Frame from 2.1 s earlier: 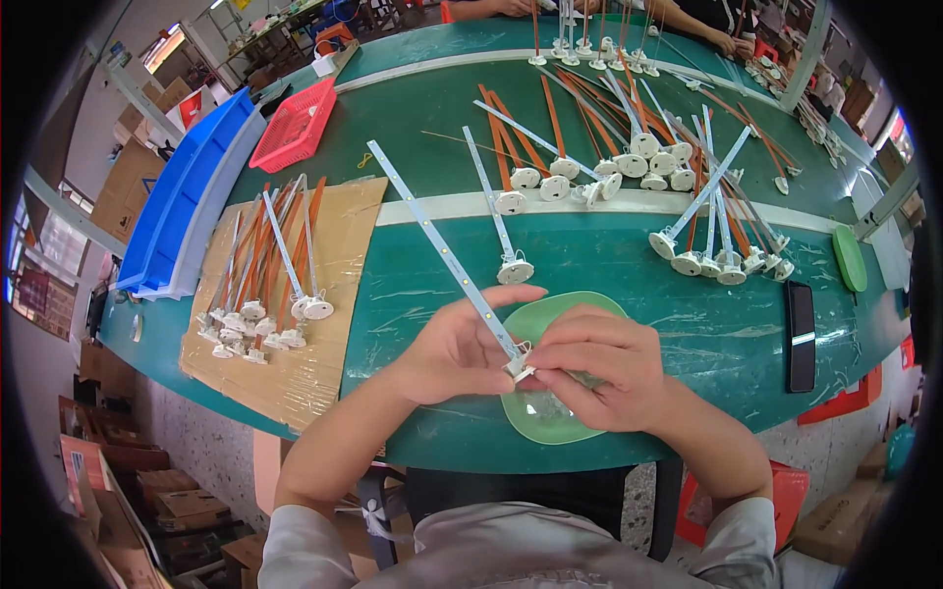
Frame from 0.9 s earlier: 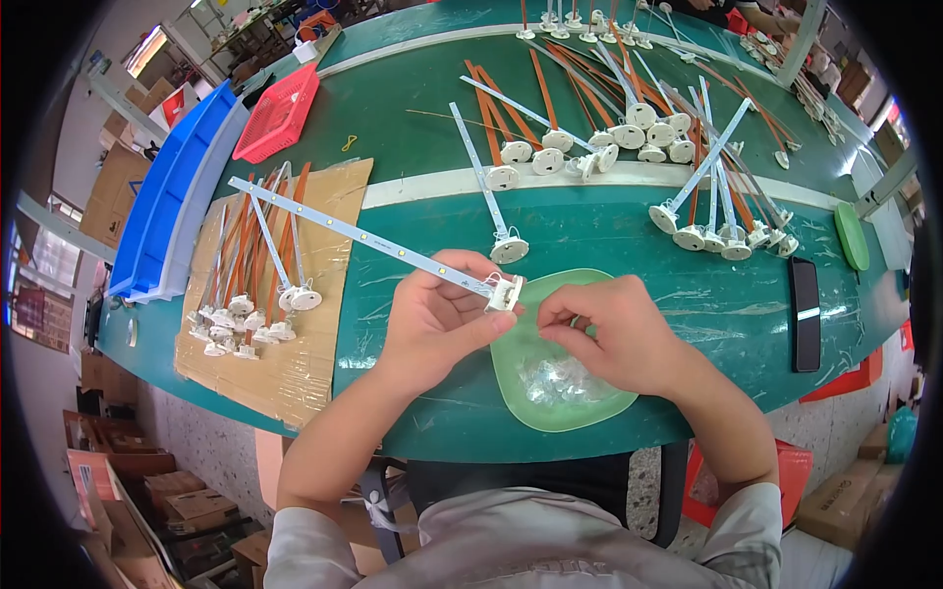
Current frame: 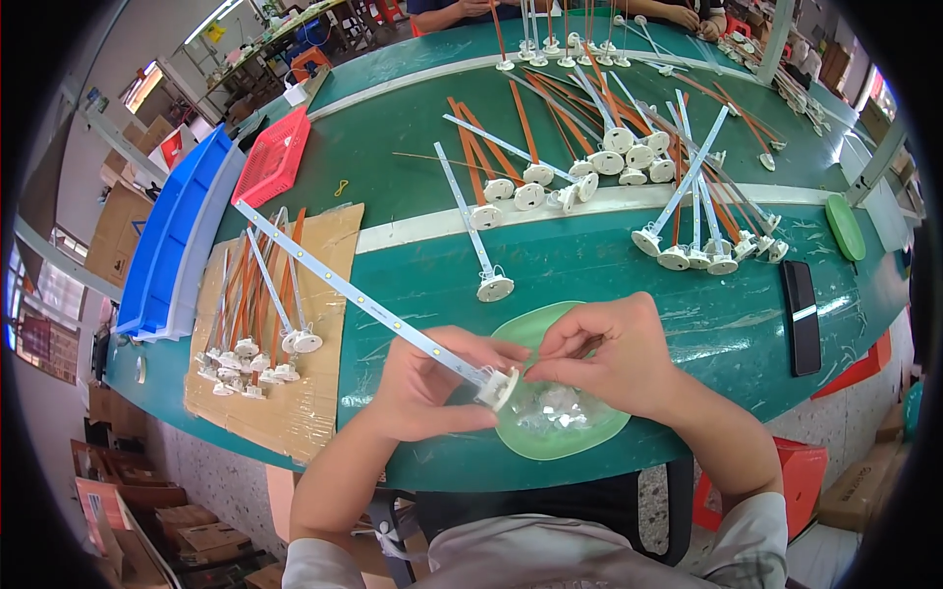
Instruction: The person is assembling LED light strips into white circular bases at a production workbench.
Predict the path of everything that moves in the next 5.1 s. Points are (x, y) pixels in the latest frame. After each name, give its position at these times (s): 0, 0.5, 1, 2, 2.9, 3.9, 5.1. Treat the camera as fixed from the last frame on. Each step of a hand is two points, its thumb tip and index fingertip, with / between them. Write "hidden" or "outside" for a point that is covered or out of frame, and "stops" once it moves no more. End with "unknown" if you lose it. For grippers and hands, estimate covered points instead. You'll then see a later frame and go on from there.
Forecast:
LED strip with white round base: (374, 309) (361, 314) (369, 319) (351, 355) (383, 361) hidden hidden
LED strip with white round base: (469, 221) (469, 221) (469, 221) (469, 221) (469, 221) (469, 221) (411, 267)
left hand: (488, 427)/(495, 359) (497, 415)/(498, 357) (504, 425)/(509, 368) (503, 405)/(488, 349) (498, 420)/(493, 348) (267, 358)/(249, 364) (511, 362)/(512, 325)
right hand: (537, 367)/(551, 356) (534, 368)/(541, 346) (534, 372)/(560, 348) (536, 344)/(532, 338) (531, 391)/(527, 386) (532, 353)/(536, 342) (520, 384)/(529, 355)

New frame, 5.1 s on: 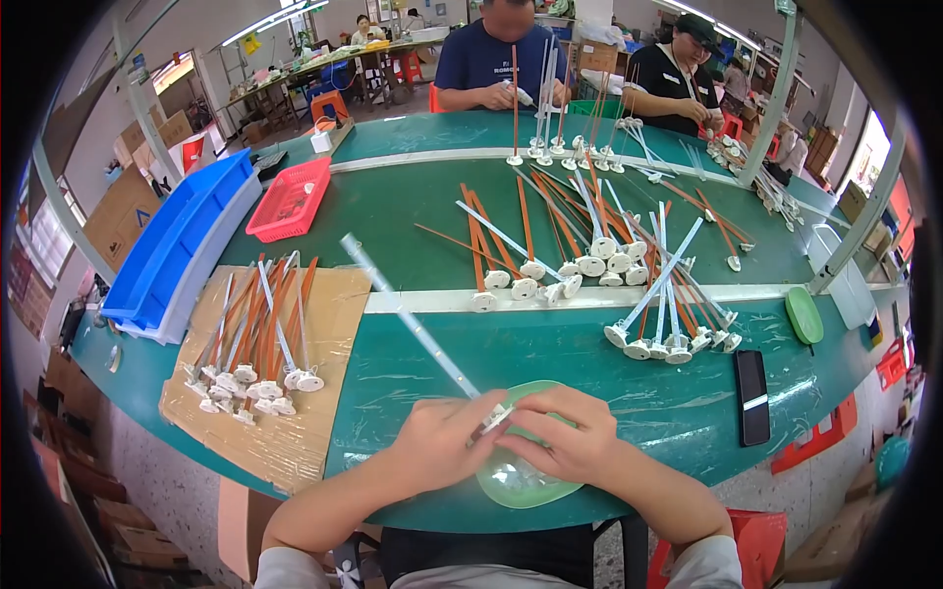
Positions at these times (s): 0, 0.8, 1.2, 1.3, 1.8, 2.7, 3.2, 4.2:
LED strip with white round base: (421, 334) (461, 328) (477, 325) (490, 310) (438, 313) (370, 382) (374, 383) (364, 392)
left hand: (495, 422)/(501, 392) (498, 443)/(511, 413) (501, 435)/(514, 411) (504, 435)/(516, 403) (488, 438)/(509, 396) (497, 435)/(494, 390) (509, 442)/(509, 397) (504, 443)/(505, 397)
right hand: (503, 440)/(515, 415) (512, 435)/(516, 427) (511, 430)/(510, 421) (520, 423)/(525, 417) (524, 429)/(524, 421) (521, 450)/(515, 412) (530, 433)/(523, 425) (537, 402)/(534, 395)

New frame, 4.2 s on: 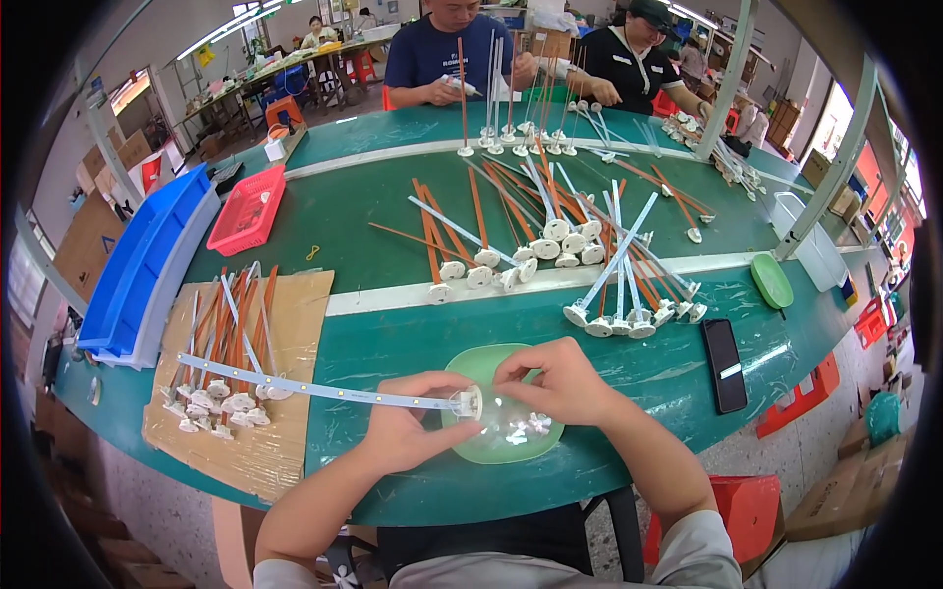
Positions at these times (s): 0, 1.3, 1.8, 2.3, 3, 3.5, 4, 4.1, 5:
LED strip with white round base: (330, 392) (333, 396) (322, 407) (322, 406) (335, 403) (342, 406) (345, 407) (344, 411) (340, 424)
left hand: (474, 430)/(470, 385) (484, 443)/(489, 396) (487, 442)/(495, 388) (484, 441)/(490, 395) (461, 434)/(459, 376) (458, 446)/(455, 383) (463, 442)/(466, 387) (464, 436)/(464, 381) (474, 461)/(474, 400)
right hand: (503, 387)/(500, 380) (507, 381)/(485, 372) (498, 377)/(494, 369) (502, 395)/(492, 385) (506, 387)/(505, 381) (487, 420)/(485, 417) (485, 418)/(487, 415) (486, 416)/(483, 412) (485, 430)/(488, 428)

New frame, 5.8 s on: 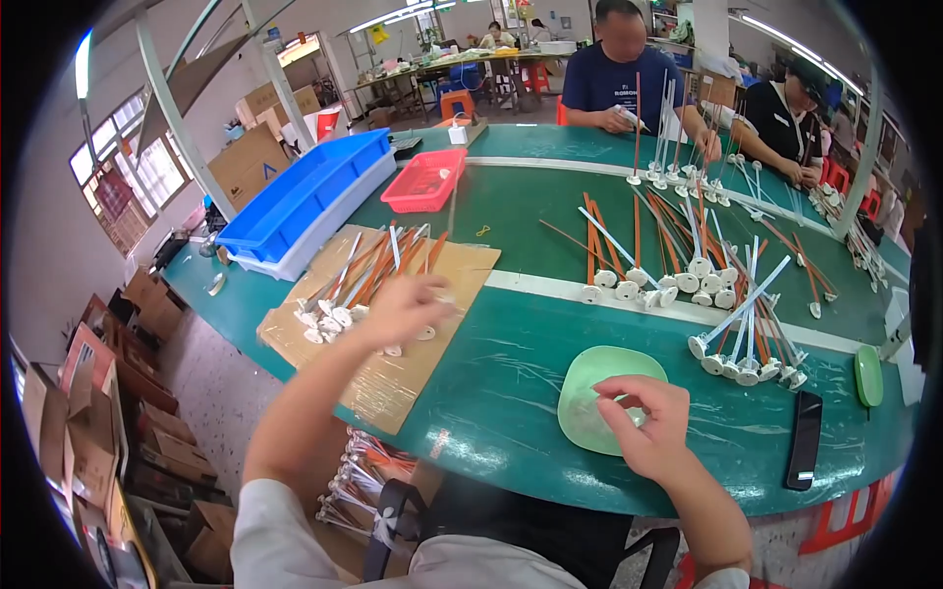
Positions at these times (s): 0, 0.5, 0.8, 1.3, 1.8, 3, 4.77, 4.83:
LED strip with white round base: (589, 247) (589, 247) (593, 249) (487, 241) (659, 340) (545, 318) (505, 356) (502, 360)
left hand: (446, 310)/(447, 290) (456, 305)/(434, 288) (602, 305)/(590, 285) (500, 275)/(481, 270) (585, 366)/(608, 364) (565, 430)/(593, 402) (575, 403)/(588, 354) (575, 406)/(589, 354)
right hand: (599, 403)/(602, 393) (588, 411)/(589, 405) (581, 423)/(584, 418) (574, 430)/(579, 425) (598, 398)/(616, 386) (602, 414)/(602, 405) (606, 390)/(603, 382) (602, 394)/(600, 384)

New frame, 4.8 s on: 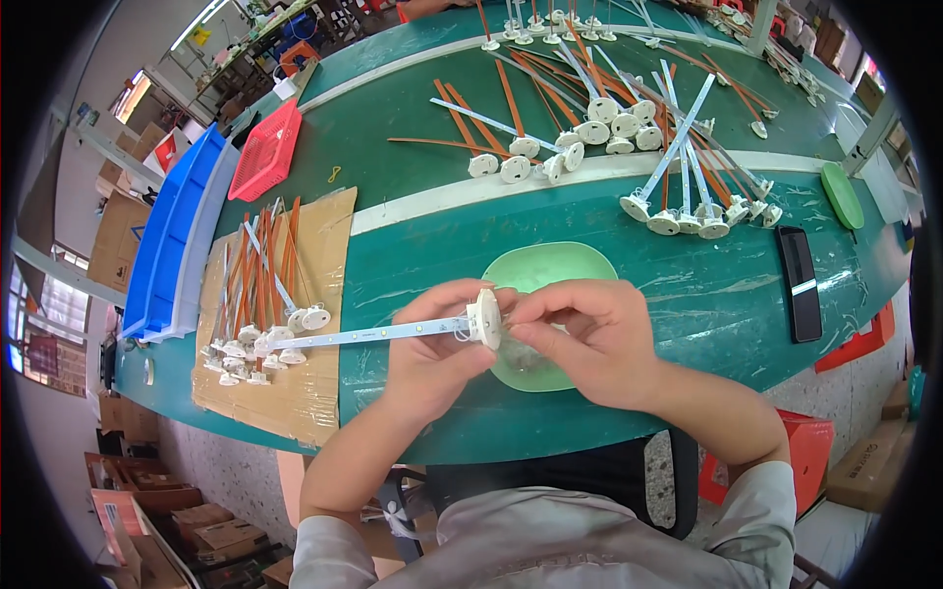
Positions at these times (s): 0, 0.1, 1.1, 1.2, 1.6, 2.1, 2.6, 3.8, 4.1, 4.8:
LED strip with white round base: (463, 146) (463, 146) (463, 146) (463, 146) (463, 146) (463, 146) (463, 146) (500, 126) (437, 188) (433, 198)
left hand: (491, 357)/(484, 281) (492, 363)/(484, 283) (497, 390)/(497, 304) (505, 396)/(499, 314) (507, 400)/(499, 326) (504, 395)/(502, 319) (274, 313)/(260, 318) (493, 264)/(483, 269) (512, 312)/(537, 267) (505, 372)/(526, 297)
right hand: (525, 324)/(517, 314) (522, 332)/(513, 319) (521, 359)/(521, 356) (525, 359)/(524, 358) (531, 361)/(531, 364) (522, 361)/(520, 355) (519, 350)/(520, 342) (563, 205)/(552, 186) (524, 337)/(517, 310) (547, 338)/(539, 330)

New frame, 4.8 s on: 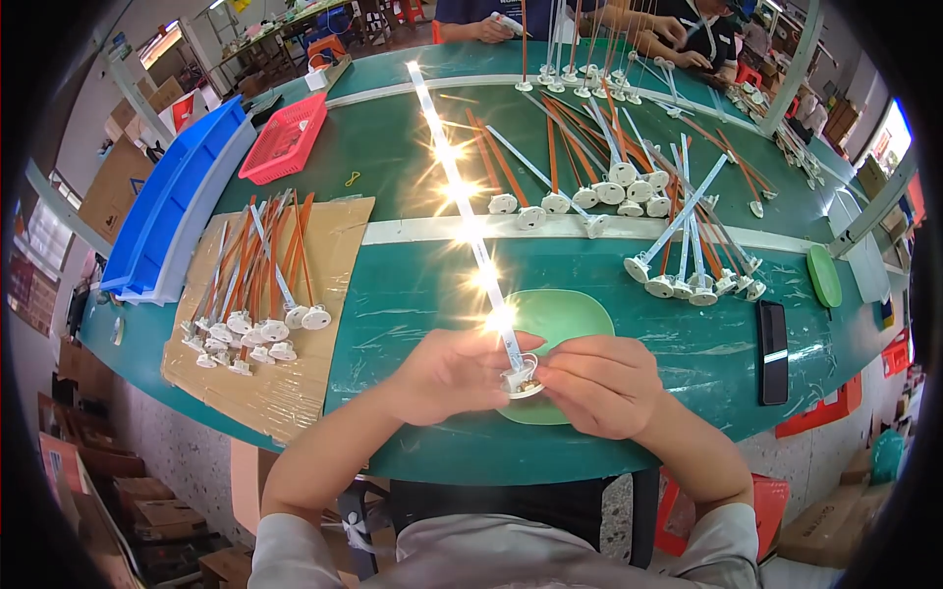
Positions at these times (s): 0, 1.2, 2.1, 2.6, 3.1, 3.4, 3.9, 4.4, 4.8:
LED strip with white round base: (470, 228) (413, 221) (406, 328) (403, 330) (405, 328) (402, 322) (402, 328) (401, 320) (378, 294)
left hand: (507, 401)/(534, 335) (503, 362)/(508, 302) (505, 400)/(492, 333) (510, 405)/(494, 335) (512, 410)/(505, 352) (516, 403)/(498, 347) (516, 409)/(502, 351) (520, 397)/(504, 347) (517, 402)/(505, 354)
right hand: (551, 375)/(549, 366) (555, 359)/(548, 347) (541, 385)/(542, 378) (536, 381)/(530, 375) (537, 391)/(535, 385) (537, 385)/(536, 383) (541, 380)/(538, 379) (544, 371)/(541, 369) (531, 390)/(531, 383)

